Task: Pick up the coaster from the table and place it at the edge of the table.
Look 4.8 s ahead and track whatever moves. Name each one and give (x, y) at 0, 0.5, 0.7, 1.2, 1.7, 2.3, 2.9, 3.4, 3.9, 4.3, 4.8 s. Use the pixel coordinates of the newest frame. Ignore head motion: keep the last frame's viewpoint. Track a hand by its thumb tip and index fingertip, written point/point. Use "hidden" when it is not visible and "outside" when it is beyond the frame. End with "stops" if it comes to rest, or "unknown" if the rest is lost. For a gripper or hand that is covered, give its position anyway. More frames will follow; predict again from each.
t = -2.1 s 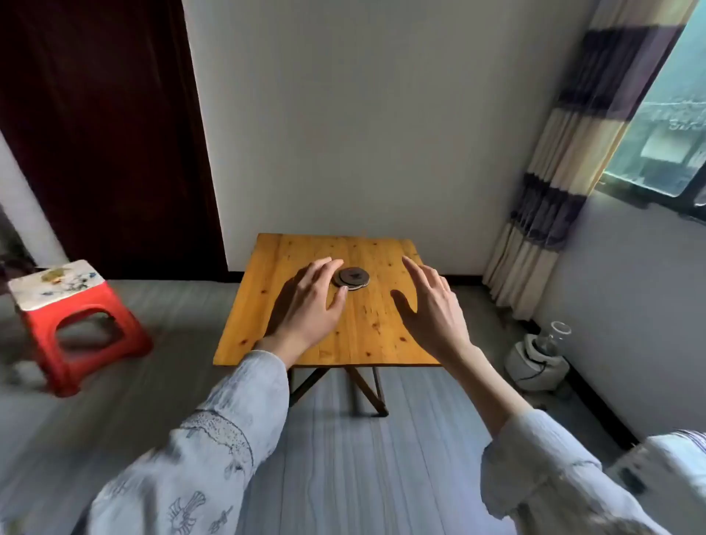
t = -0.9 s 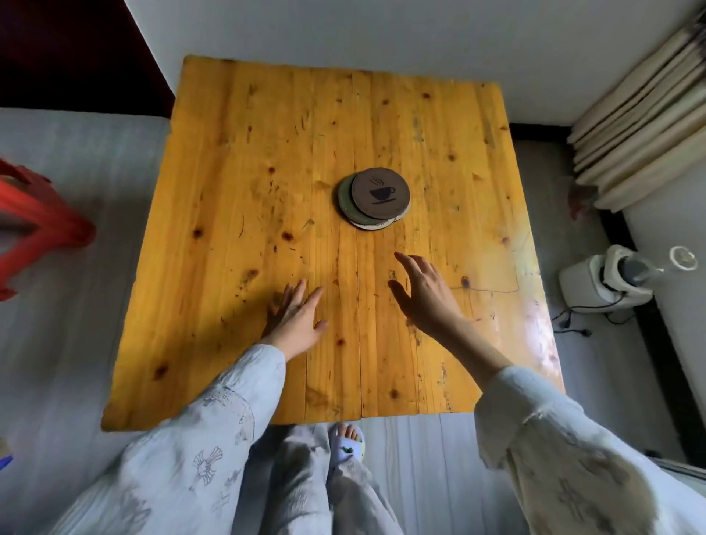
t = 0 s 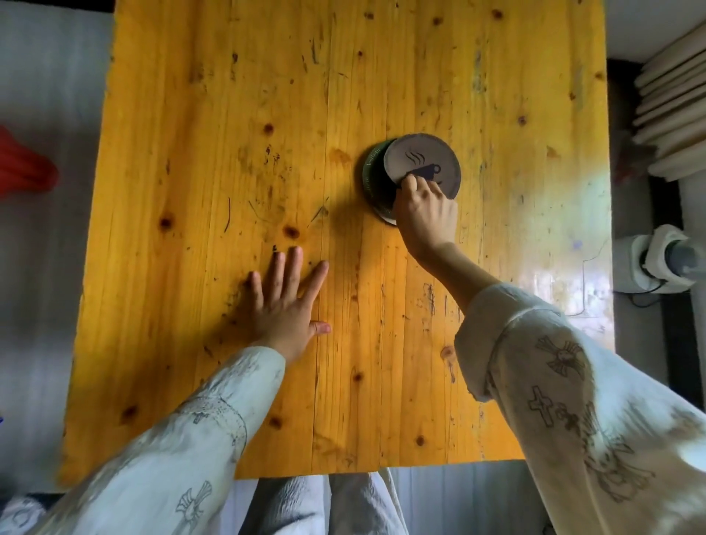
brown coaster with coffee cup: (422, 169) (394, 283) (388, 325) (378, 378) (377, 386) (377, 412) (376, 422) stops
green coaster with dotted teapot: (378, 179) (378, 179) (378, 179) (378, 179) (378, 179) (378, 179) (378, 179) (378, 179) (378, 179) (399, 180) (401, 180)
left hand: (331, 319)/(321, 258) (327, 319)/(320, 257) (328, 320)/(321, 270) (328, 395)/(332, 364) (337, 420)/(333, 383) (330, 417)/(343, 388) (334, 424)/(347, 402) (348, 368)/(342, 333) (359, 330)/(353, 250) stops
right hand: (409, 198)/(410, 188) (398, 331)/(398, 312) (399, 383)/(396, 368) (388, 414)/(379, 397) (411, 363)/(401, 338) (428, 410)/(417, 388) (427, 414)/(416, 394) (438, 367)/(441, 338) (423, 277)/(438, 242) (414, 187)/(444, 186) (419, 190)/(453, 177)

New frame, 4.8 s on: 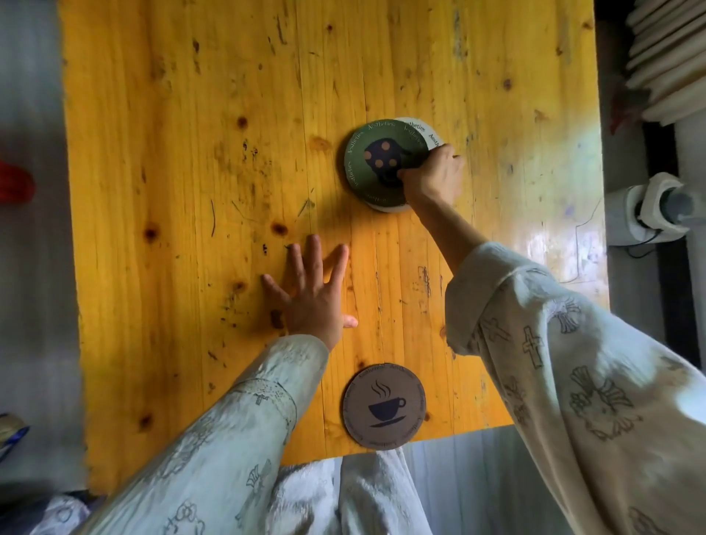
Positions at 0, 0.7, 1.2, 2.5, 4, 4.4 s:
green coaster with dotted teapot: (386, 162) (565, 305) outside outside (567, 181) (572, 178)
left hand: (357, 318)/(344, 241) (383, 319)/(374, 283) outside outside (559, 215)/(533, 206) (587, 217)/(555, 214)
right hand: (406, 172)/(439, 155) (604, 311)/(595, 299) outside outside (574, 132)/(554, 139) (564, 128)/(551, 139)

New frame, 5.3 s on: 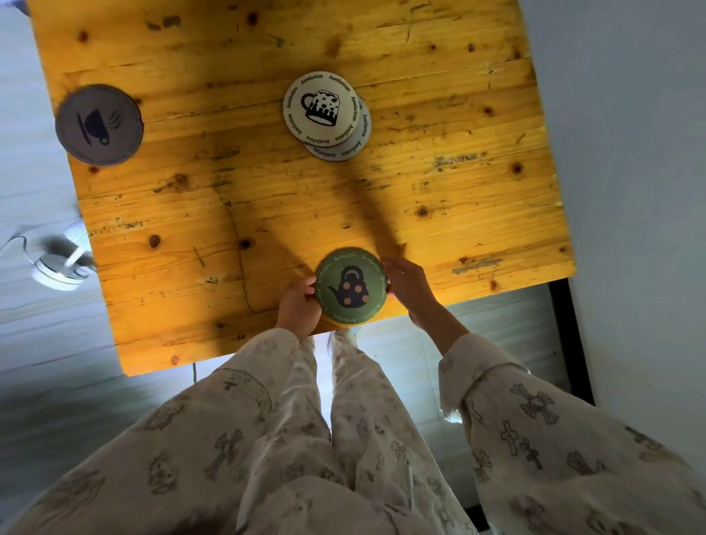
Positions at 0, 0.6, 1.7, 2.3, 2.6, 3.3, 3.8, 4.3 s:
cream coaster with mug: (321, 108) (321, 108) (321, 108) (320, 110) (321, 107) (465, 107) (493, 103) (489, 99)
left hand: (310, 305)/(317, 280) (311, 305)/(317, 283) (303, 197)/(272, 138) (303, 199)/(272, 122) (302, 199)/(273, 124) (430, 154)/(437, 114) (477, 143)/(465, 97) (480, 136)/(461, 88)
right hand: (385, 267)/(381, 276) (387, 265)/(378, 273) (366, 160)/(367, 150) (315, 147)/(313, 96) (336, 151)/(331, 144) (494, 146)/(489, 124) (491, 145)/(493, 138) (514, 96)/(519, 80)

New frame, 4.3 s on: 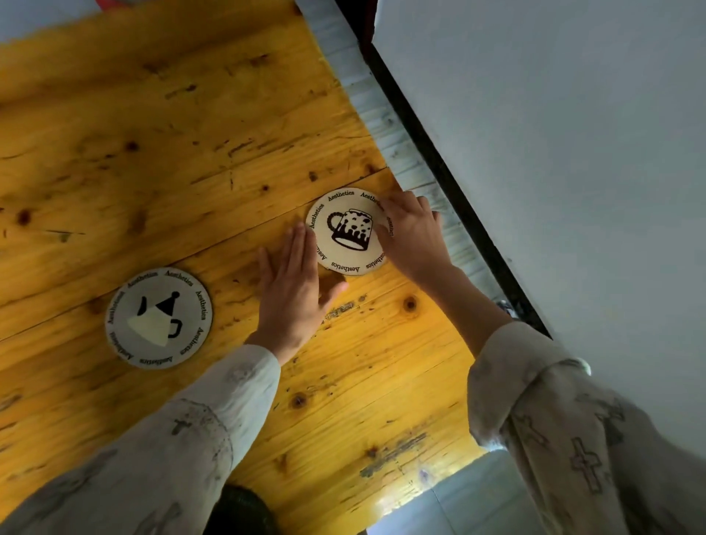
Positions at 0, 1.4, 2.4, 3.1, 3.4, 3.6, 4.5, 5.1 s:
cream coaster with mug: (349, 231) (357, 199) stops
left hand: (348, 280)/(309, 227) (342, 232)/(316, 185) (171, 393)/(156, 341) outside outside outside outside outside
right hand: (377, 220)/(381, 197) (374, 238)/(388, 202) (262, 364)/(273, 324) outside outside outside outside outside

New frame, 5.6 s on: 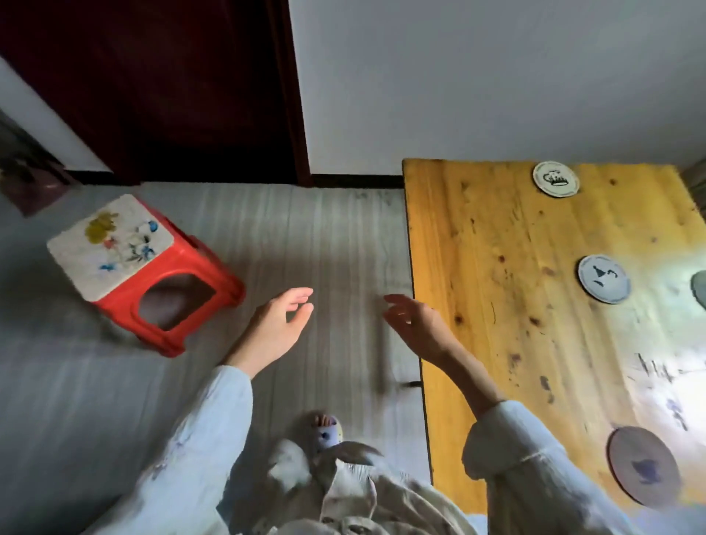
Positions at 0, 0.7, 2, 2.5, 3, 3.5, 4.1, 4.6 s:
gray coaster with kettle: (603, 278) (603, 278) (580, 283) (498, 295) (446, 277) stops
left hand: (309, 307)/(313, 292) (432, 210)/(441, 209) (485, 261)/(514, 226) (465, 260)/(485, 249) (433, 249)/(452, 249) (436, 250)/(452, 249) (432, 246)/(449, 253) (443, 251)/(455, 249)
right hand: (384, 311)/(384, 296) (490, 247)/(495, 249) (573, 266)/(601, 270) (500, 282)/(530, 298) (456, 286)/(460, 303) (462, 287)/(467, 298) stops

